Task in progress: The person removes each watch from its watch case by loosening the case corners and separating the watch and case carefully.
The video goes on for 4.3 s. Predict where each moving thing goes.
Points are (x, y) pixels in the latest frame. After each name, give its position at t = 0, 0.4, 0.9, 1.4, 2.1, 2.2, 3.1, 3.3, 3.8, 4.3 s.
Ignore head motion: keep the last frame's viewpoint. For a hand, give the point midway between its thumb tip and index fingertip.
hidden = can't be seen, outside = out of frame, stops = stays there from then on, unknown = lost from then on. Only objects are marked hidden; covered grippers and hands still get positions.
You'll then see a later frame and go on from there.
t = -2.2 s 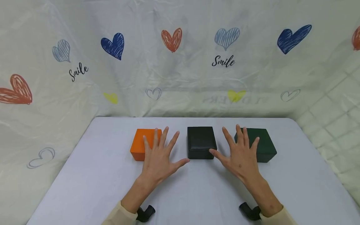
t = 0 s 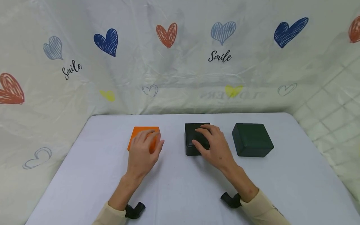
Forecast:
left hand: (166, 138) (162, 139) (155, 140) (151, 141) (147, 141) (147, 141) (143, 141) stops
right hand: (199, 137) (194, 138) (190, 139) (187, 139) (181, 139) (180, 139) (173, 139) (170, 140) (164, 140) (159, 141)

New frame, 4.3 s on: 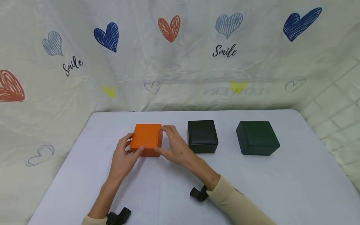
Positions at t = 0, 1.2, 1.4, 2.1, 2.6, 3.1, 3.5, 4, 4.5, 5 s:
left hand: (143, 140) (143, 140) (143, 141) (141, 143) (141, 144) (142, 143) (142, 143) (141, 145) stops
right hand: (161, 140) (157, 141) (157, 141) (157, 141) (159, 139) (160, 135) (160, 134) (160, 131) (161, 130) (160, 127)

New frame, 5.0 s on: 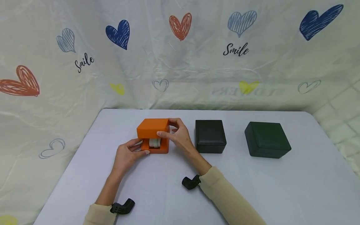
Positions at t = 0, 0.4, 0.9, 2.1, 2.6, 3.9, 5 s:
right hand: (168, 126) (168, 125) (168, 124) (168, 120) (167, 123) (170, 118) (171, 116)

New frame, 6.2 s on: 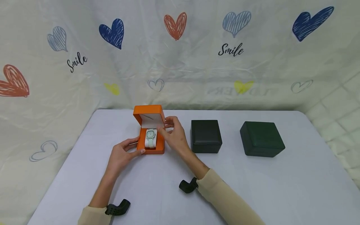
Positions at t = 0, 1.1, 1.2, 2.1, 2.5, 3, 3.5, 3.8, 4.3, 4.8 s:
right hand: (166, 123) (156, 136) stops

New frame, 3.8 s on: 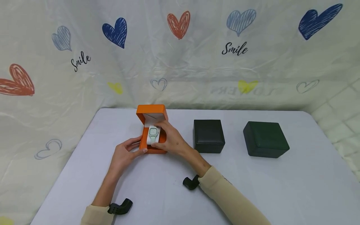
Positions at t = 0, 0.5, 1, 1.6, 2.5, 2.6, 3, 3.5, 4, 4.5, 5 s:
white watch cushion: (156, 137) (156, 136) (155, 137) (154, 137) (153, 138) (153, 138) (153, 138) (153, 137) (153, 138) (151, 138) (148, 139)
left hand: (148, 144) (148, 144) (145, 139) (148, 131) (151, 130) (151, 130) (150, 131) (152, 132) stops

